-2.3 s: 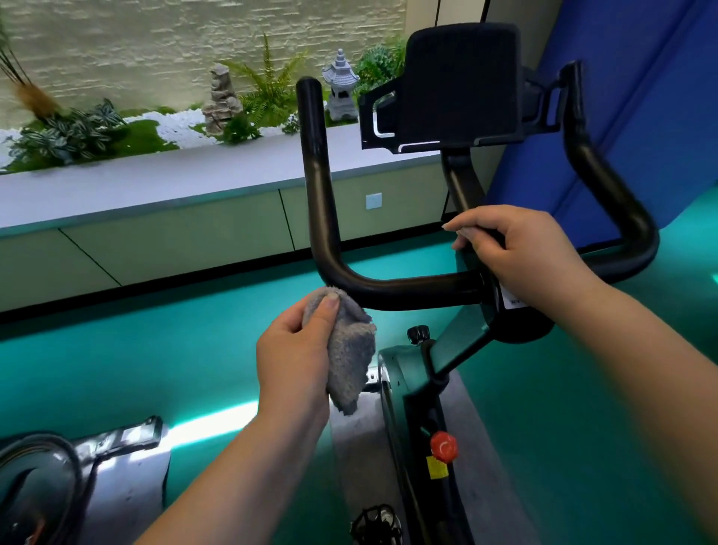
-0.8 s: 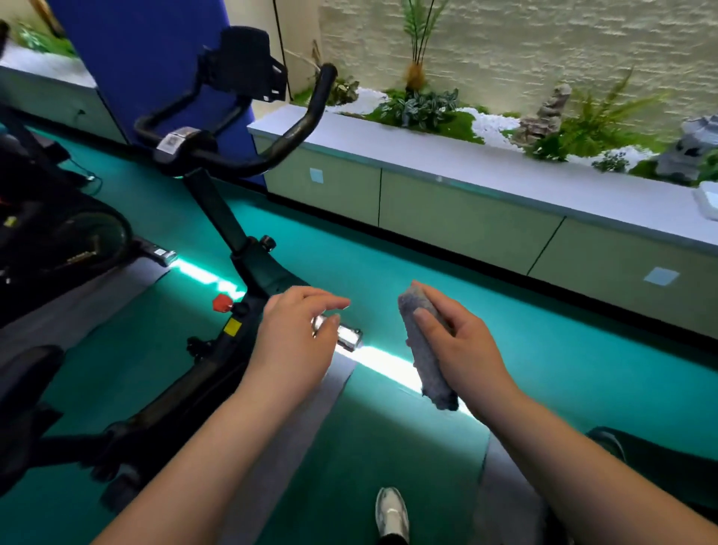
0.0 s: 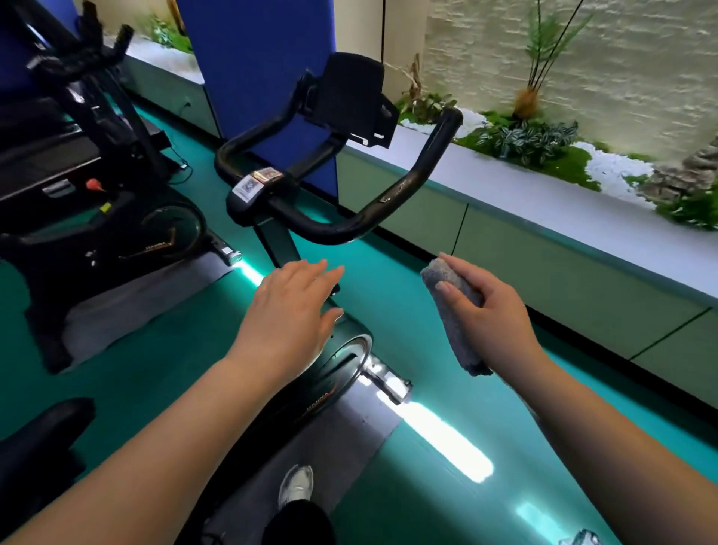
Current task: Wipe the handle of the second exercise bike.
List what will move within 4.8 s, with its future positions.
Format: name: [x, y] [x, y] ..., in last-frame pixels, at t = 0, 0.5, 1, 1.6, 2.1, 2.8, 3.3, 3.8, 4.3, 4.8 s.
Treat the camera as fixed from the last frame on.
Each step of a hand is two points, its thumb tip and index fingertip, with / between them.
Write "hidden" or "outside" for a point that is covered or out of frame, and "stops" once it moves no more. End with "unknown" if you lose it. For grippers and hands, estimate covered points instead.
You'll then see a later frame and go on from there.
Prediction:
gray cleaning cloth: [452, 316] [392, 222] [429, 178] [446, 139] [447, 121] [454, 155] [443, 178] [453, 127] [433, 109] [419, 135]
left hand: [339, 309]/[337, 265] [318, 194]/[333, 172] [383, 145]/[401, 114] [408, 123]/[415, 121] [409, 125]/[417, 119] [412, 126]/[411, 128] [412, 125]/[410, 128] [409, 125]/[417, 118] [398, 141]/[402, 120] [394, 140]/[400, 119]
right hand: [437, 282]/[437, 252] [386, 201]/[393, 177] [441, 147]/[441, 130] [441, 144]/[449, 127] [437, 122]/[447, 105] [445, 149]/[453, 141] [458, 152]/[443, 157] [445, 127]/[458, 114] [427, 114]/[431, 99] [413, 139]/[417, 136]

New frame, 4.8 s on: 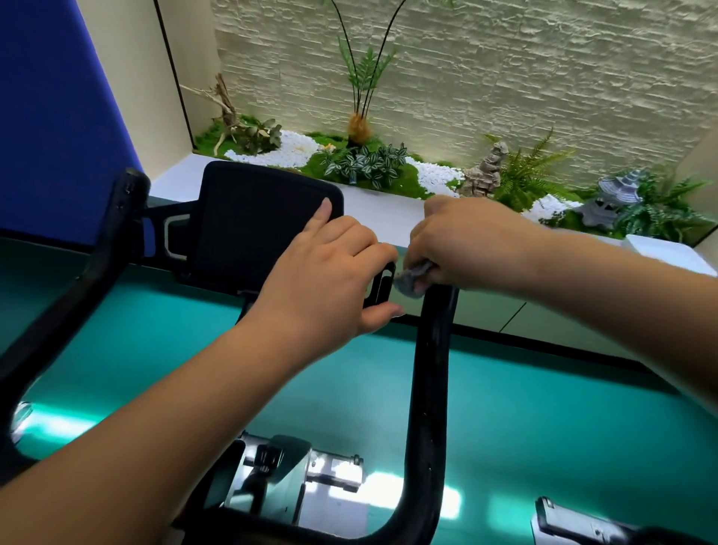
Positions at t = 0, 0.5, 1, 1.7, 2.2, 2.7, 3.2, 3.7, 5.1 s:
gray cleaning cloth: [413, 278] [413, 271] [407, 328] [414, 357] [432, 343] [429, 346] [423, 380] [426, 464] [468, 438]
left hand: [399, 307]/[382, 262] [402, 307]/[382, 259] [399, 313]/[383, 257] [364, 318]/[389, 243] [302, 377]/[327, 326] [264, 432]/[282, 397] [224, 479]/[248, 407] [229, 485]/[255, 419] [223, 477]/[237, 415]
right hand: [409, 286]/[406, 275] [409, 280]/[400, 263] [408, 326]/[395, 316] [413, 361]/[401, 349] [430, 348]/[422, 328] [422, 351]/[420, 332] [411, 387]/[409, 369] [410, 465]/[405, 450] [481, 406]/[462, 410]

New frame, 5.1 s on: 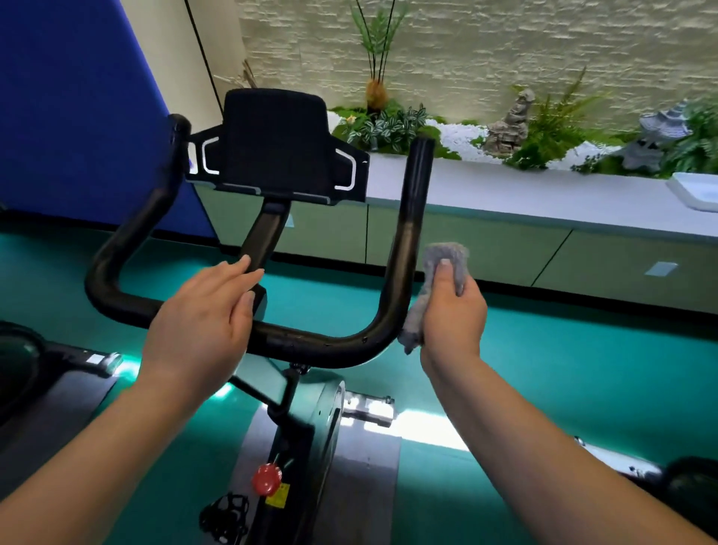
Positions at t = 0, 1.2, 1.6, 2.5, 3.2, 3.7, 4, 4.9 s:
gray cleaning cloth: [432, 289] [401, 259] [366, 268] [359, 304] [347, 312] [333, 330] [270, 338] [269, 342]
left hand: [246, 293]/[256, 270] [259, 290]/[272, 269] [255, 287]/[270, 268] [247, 286]/[259, 263] [236, 290]/[256, 272] [216, 300]/[246, 277] stops
right hand: [441, 263]/[427, 268] [389, 261]/[385, 263] [363, 271]/[362, 261] [359, 295]/[374, 290] [346, 311]/[366, 318] [331, 340]/[324, 320] [279, 352]/[264, 326] [253, 333]/[245, 328]

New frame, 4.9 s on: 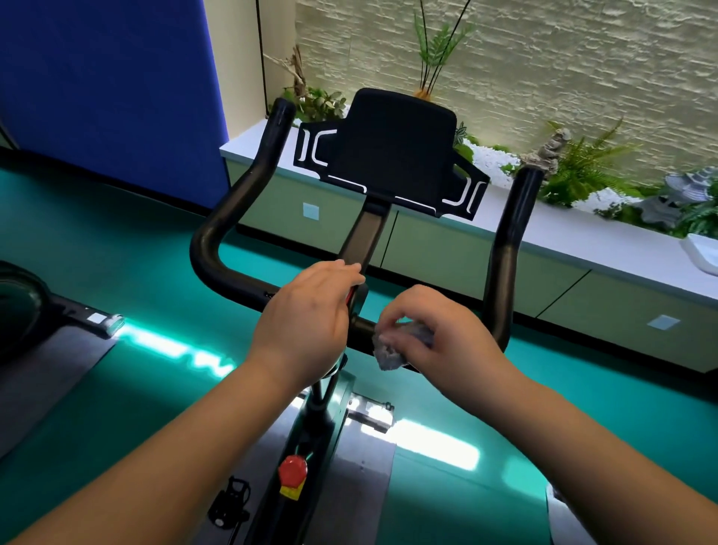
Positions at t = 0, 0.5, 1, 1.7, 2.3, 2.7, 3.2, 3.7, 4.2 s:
gray cleaning cloth: [399, 345] [402, 346] [406, 336] [415, 328] [428, 339] [432, 340] [424, 342] [451, 340] [465, 343]
right hand: [380, 332]/[378, 328] [377, 372]/[385, 351] [382, 352]/[389, 330] [379, 326]/[397, 323] [358, 309]/[367, 319] [358, 313]/[370, 323] [376, 317]/[381, 326] [441, 344]/[435, 344] [460, 344]/[447, 339]

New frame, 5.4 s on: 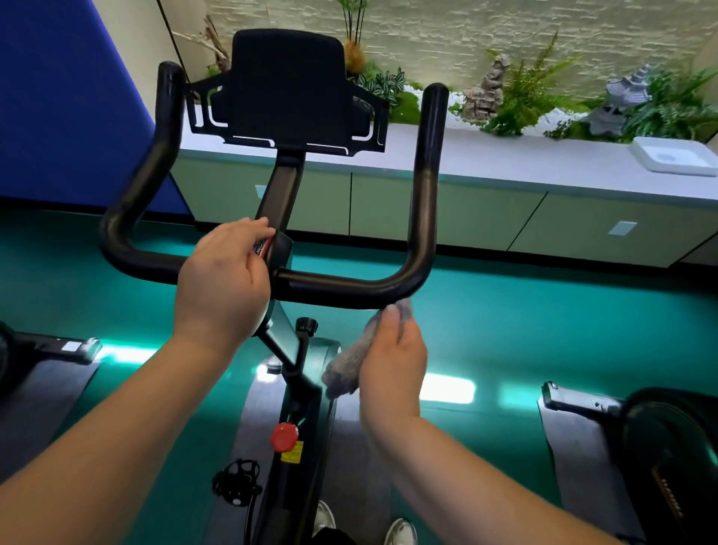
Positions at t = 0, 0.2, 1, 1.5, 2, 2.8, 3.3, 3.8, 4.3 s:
gray cleaning cloth: [359, 353] [321, 367] [338, 361] [421, 321] [369, 279] [413, 230] [420, 161] [420, 109] [423, 209]
left hand: [245, 251]/[269, 228] [245, 253]/[269, 229] [249, 253]/[272, 231] [249, 253]/[269, 229] [251, 253]/[270, 232] [272, 236]/[277, 239] [319, 224]/[316, 177] [321, 222]/[316, 178] [317, 223]/[317, 190]
right hand: [389, 306]/[372, 302] [337, 318]/[323, 318] [339, 314]/[339, 302] [435, 280]/[425, 271] [362, 276]/[362, 247] [403, 229]/[396, 206] [419, 161]/[414, 141] [417, 107]/[415, 93] [404, 199]/[397, 197]

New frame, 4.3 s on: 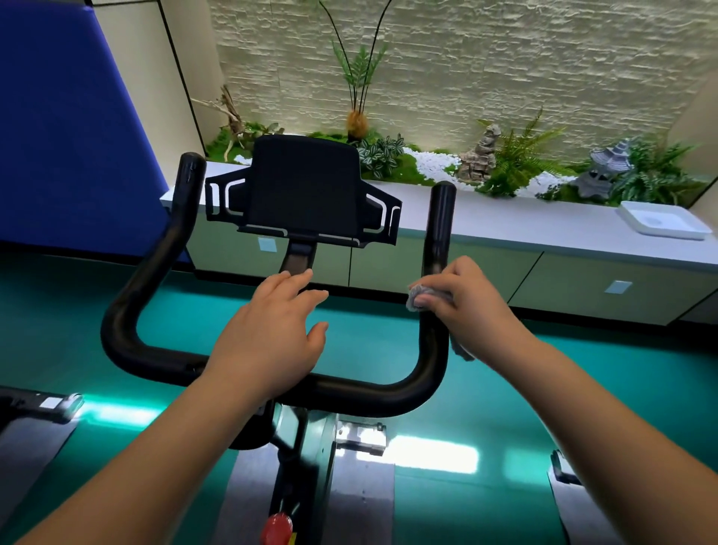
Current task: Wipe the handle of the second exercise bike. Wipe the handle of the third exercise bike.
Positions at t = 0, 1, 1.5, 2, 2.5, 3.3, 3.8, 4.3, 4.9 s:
gray cleaning cloth: [432, 303] [609, 314] [575, 278] [529, 235] [461, 200] [340, 183] [277, 174] [217, 188] [134, 220]
left hand: [326, 317]/[326, 280] [541, 325]/[532, 287] [487, 308]/[477, 284] [460, 273]/[450, 258] [425, 243]/[409, 234] [328, 226]/[311, 221] [284, 212]/[266, 212] [230, 220]/[211, 222] [166, 254]/[144, 265]
right hand: [413, 293]/[406, 289] [599, 299]/[583, 298] [570, 267]/[559, 273] [520, 229]/[517, 237] [455, 196]/[449, 200] [338, 183]/[336, 187] [278, 174]/[278, 180] [217, 190]/[218, 195] [137, 217]/[144, 219]

